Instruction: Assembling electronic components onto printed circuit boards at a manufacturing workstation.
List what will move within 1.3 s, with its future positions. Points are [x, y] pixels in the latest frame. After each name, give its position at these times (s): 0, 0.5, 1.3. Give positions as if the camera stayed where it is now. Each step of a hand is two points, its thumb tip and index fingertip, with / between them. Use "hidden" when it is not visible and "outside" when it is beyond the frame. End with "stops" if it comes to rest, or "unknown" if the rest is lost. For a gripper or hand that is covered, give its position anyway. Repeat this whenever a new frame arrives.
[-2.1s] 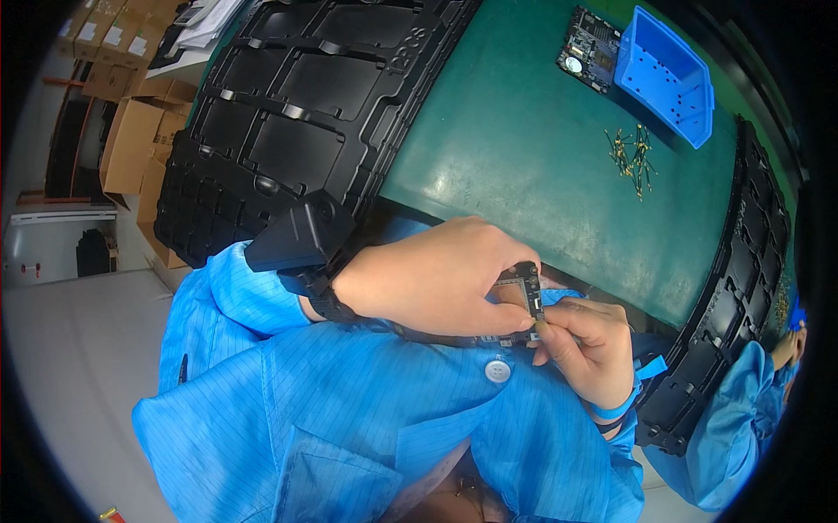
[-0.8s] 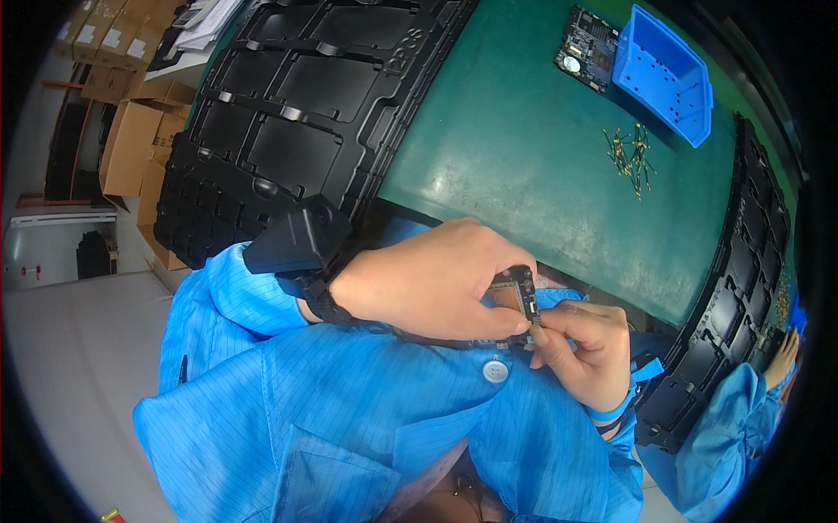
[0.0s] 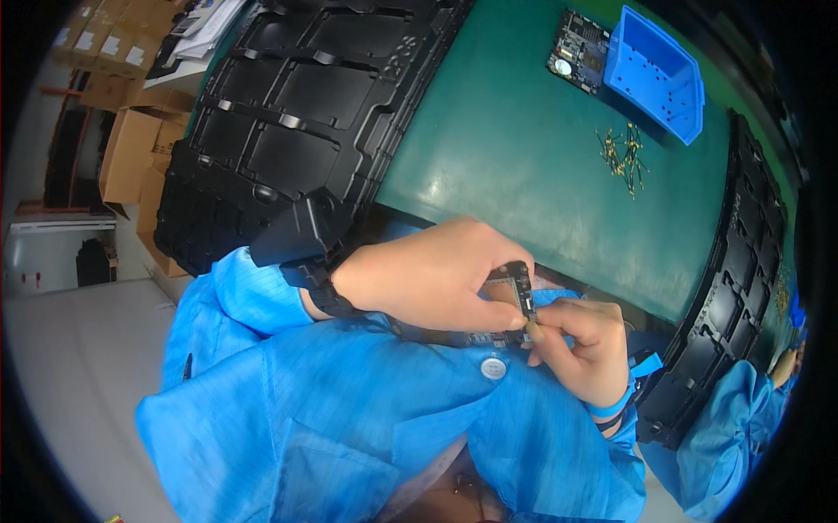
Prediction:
black printed circuit board: [479, 311] [486, 273] [532, 262]
left hand: [509, 324]/[506, 304] [526, 284]/[530, 223] [551, 290]/[576, 243]
right hand: [534, 332]/[528, 326] [526, 319]/[551, 249] [601, 271]/[634, 224]

